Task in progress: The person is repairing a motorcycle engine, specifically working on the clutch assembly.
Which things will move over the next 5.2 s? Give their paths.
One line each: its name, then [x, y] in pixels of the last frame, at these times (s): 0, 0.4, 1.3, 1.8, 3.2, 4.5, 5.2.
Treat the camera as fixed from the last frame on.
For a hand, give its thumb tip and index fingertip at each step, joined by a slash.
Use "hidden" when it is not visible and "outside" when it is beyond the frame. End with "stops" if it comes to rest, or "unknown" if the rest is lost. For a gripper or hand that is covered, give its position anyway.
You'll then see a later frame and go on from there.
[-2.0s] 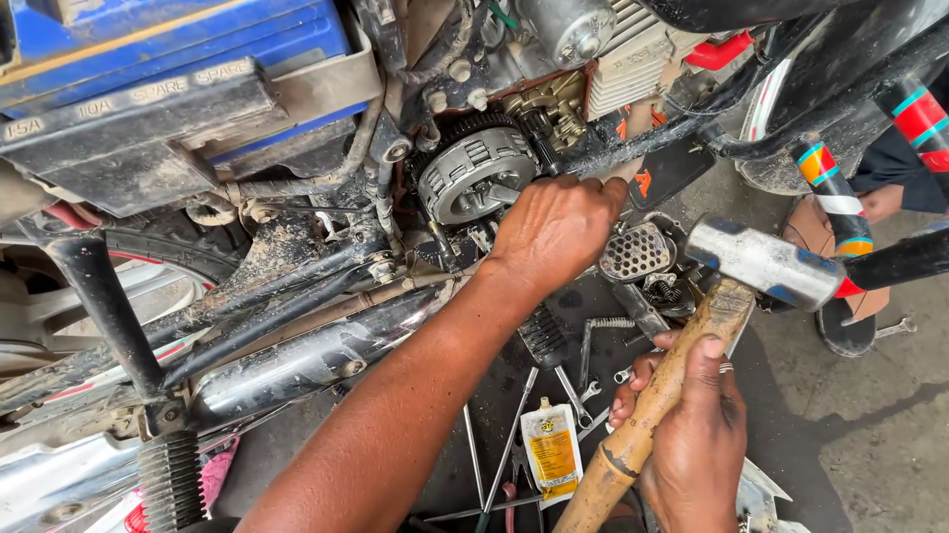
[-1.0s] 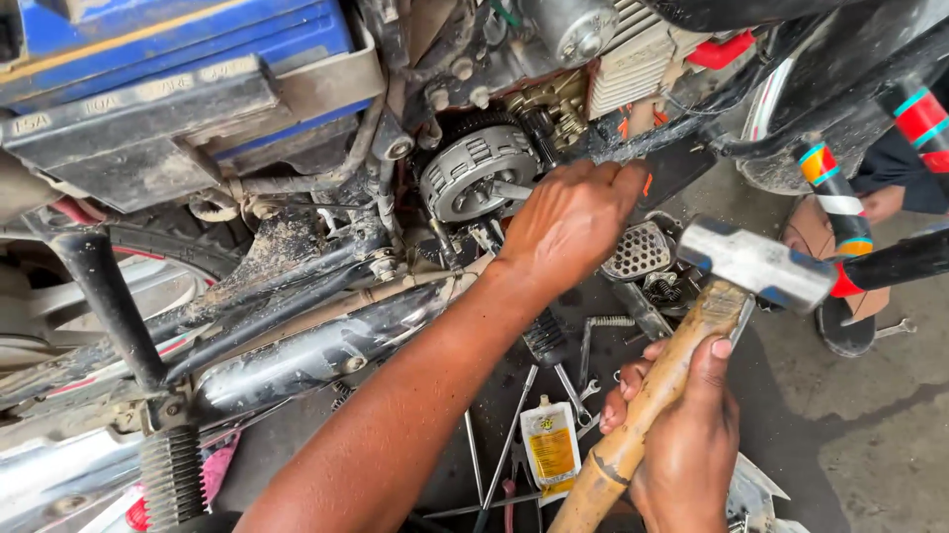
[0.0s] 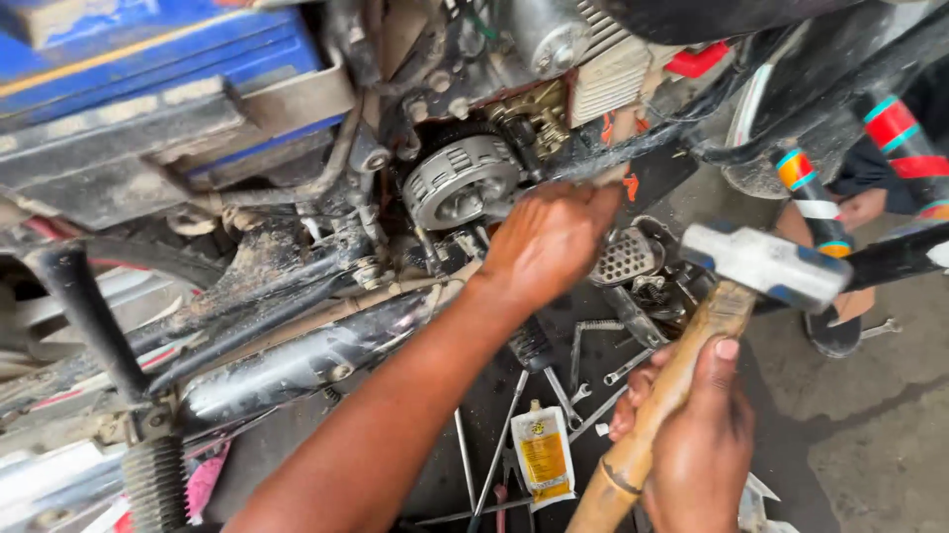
wooden-handled hammer: [692, 360] [710, 359] [705, 354] [672, 398] [783, 377] [849, 395] [768, 373]
steel chisel: [512, 207] [509, 196] [609, 193] hidden [615, 208] [602, 213] [599, 193]
left hand: [600, 213]/[611, 198] [606, 210]/[627, 168] [603, 187]/[618, 134] [597, 190]/[615, 146] [609, 213]/[626, 150] [588, 207]/[597, 191] [596, 198]/[605, 131]
right hand: [744, 343]/[666, 360] [766, 342]/[678, 359] [746, 359]/[669, 366] [765, 373]/[709, 383] [738, 362]/[734, 353] outside/[816, 368] [853, 403]/[716, 364]

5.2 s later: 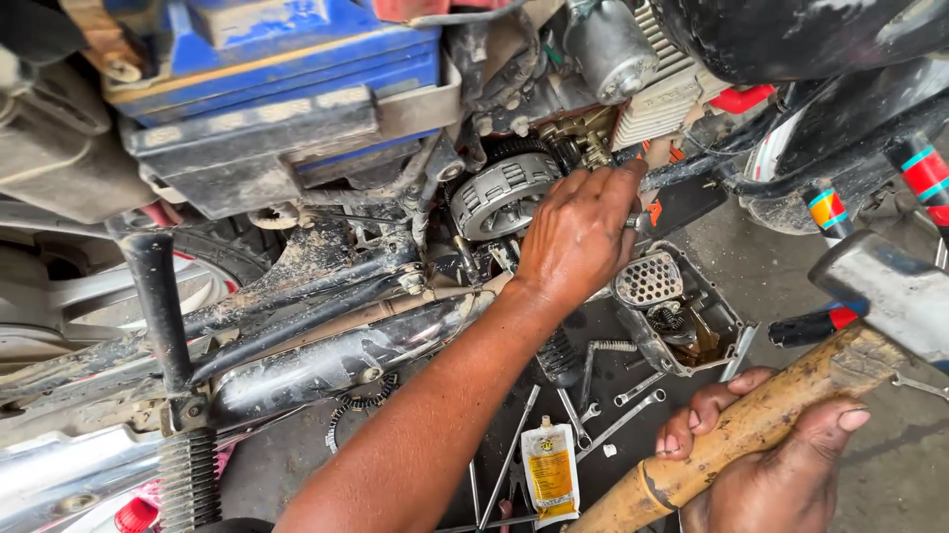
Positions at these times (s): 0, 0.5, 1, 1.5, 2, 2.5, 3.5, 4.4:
wooden-handled hammer: [793, 400] [840, 499] [809, 440] [807, 436] [800, 433] [841, 440] [780, 423] [783, 430]
steel chisel: [630, 222] [629, 220] [624, 266] [633, 240] [637, 239] [646, 232] [652, 250] [630, 222]
left hand: [626, 226]/[641, 166] [616, 221]/[635, 165] [614, 260]/[634, 202] [622, 241]/[641, 178] [625, 240]/[644, 181] [631, 234]/[648, 187] [629, 240]/[657, 194] [620, 223]/[637, 163]
right hand: [878, 430]/[739, 389] [761, 379]/[697, 387] [785, 418]/[761, 422] [768, 421]/[761, 409] [768, 424]/[755, 411] [878, 454]/[802, 416] [737, 405]/[736, 412] [744, 421]/[735, 424]

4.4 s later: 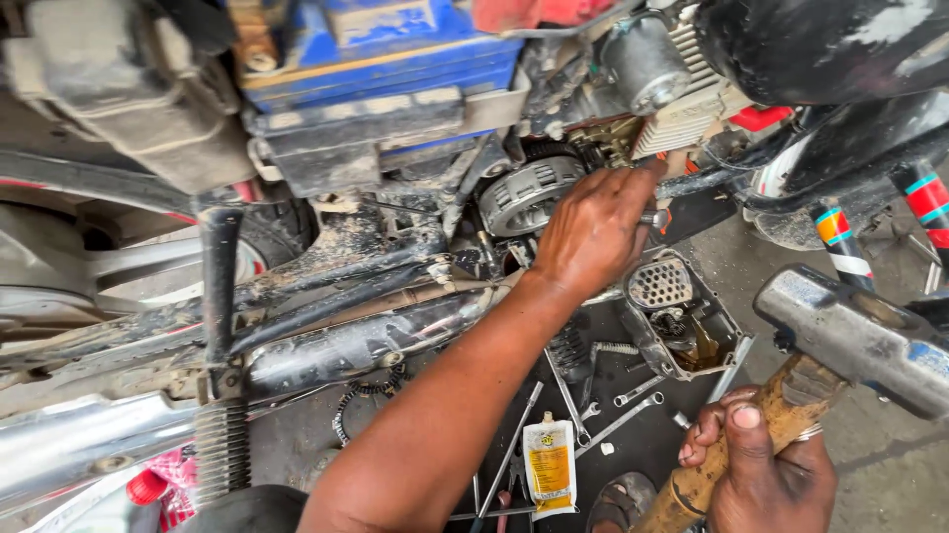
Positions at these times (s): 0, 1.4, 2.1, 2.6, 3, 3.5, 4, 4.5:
wooden-handled hammer: [778, 410] [773, 463] [784, 473] [744, 387] [779, 482] [818, 499] [795, 495] outside
steel chisel: [649, 219] [662, 235] [655, 222] [661, 233] stops
left hand: [640, 220]/[661, 165] [648, 235]/[674, 175] [642, 221]/[665, 173] [632, 227]/[656, 192] [640, 233]/[675, 184] [647, 241]/[674, 181] [645, 240]/[672, 178] [645, 227]/[670, 186]
right hand: [745, 401]/[735, 406] [730, 466]/[729, 452] [774, 488]/[745, 463] [741, 365]/[704, 403] [739, 478]/[721, 487] [790, 483]/[755, 493] [772, 482]/[734, 494] outside/[797, 504]

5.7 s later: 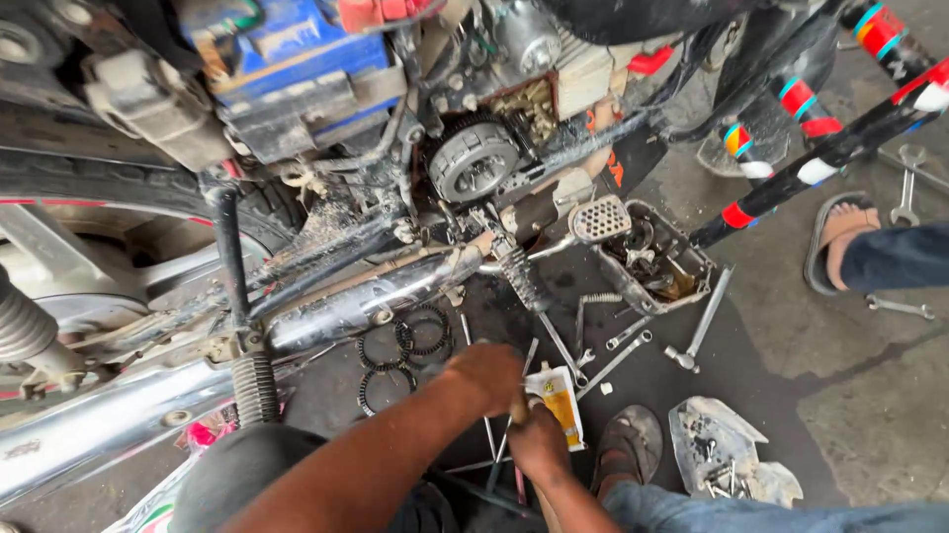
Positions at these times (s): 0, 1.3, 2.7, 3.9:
wooden-handled hammer: [526, 429] [479, 380] stops
left hand: [504, 414]/[506, 387] [473, 249]/[480, 249] [426, 173]/[426, 177] [428, 176]/[429, 180]
right hand: [511, 422]/[527, 410] [513, 188]/[510, 182] [441, 182]/[437, 188] [443, 183]/[438, 192]

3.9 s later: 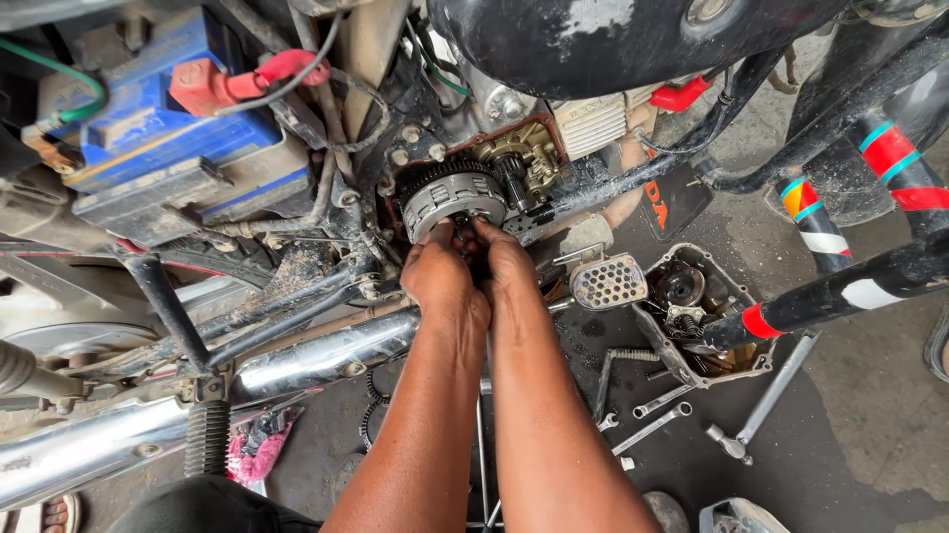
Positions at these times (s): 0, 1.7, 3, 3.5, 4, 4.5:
left hand: [446, 223]/[446, 228] [418, 350]/[412, 323] [269, 421]/[341, 397] unknown

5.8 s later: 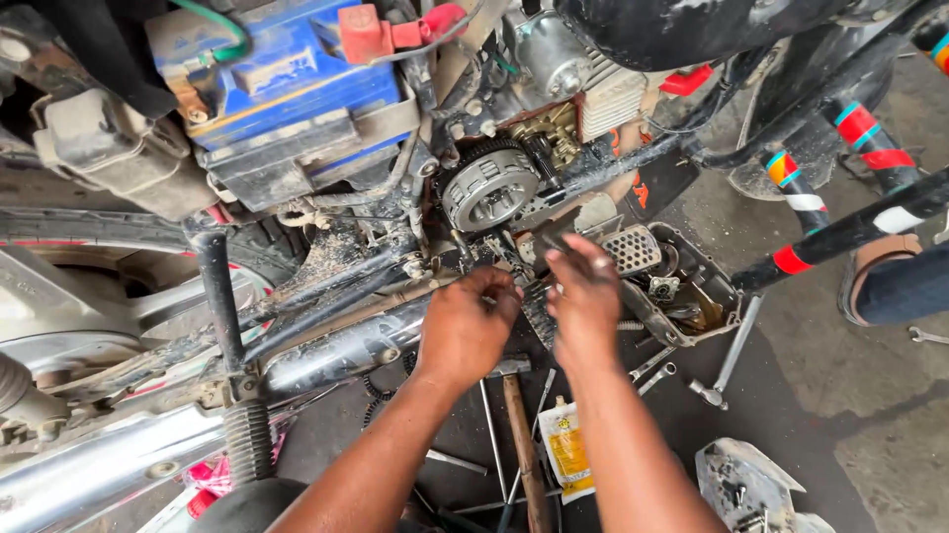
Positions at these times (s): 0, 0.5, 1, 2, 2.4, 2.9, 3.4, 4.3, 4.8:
clutch coil spring: [552, 240] [509, 204] [507, 198] stops
clutch coil spring: hidden hidden hidden hidden hidden [513, 260] [503, 258] [489, 245] [515, 201]
left hand: [512, 292]/[508, 285] [501, 267]/[499, 264] [502, 269]/[496, 265] [505, 275]/[499, 270] [504, 275]/[495, 273] [497, 252]/[496, 252] [503, 270]/[494, 259] [482, 248]/[479, 231] [457, 241]/[454, 226]
right hand: [549, 256]/[563, 244] [504, 221]/[522, 211] [496, 215]/[519, 202] [493, 216]/[518, 206] [501, 223]/[527, 214] [506, 271]/[520, 209] [504, 282]/[520, 198] [491, 266]/[504, 234] [515, 218]/[531, 202]

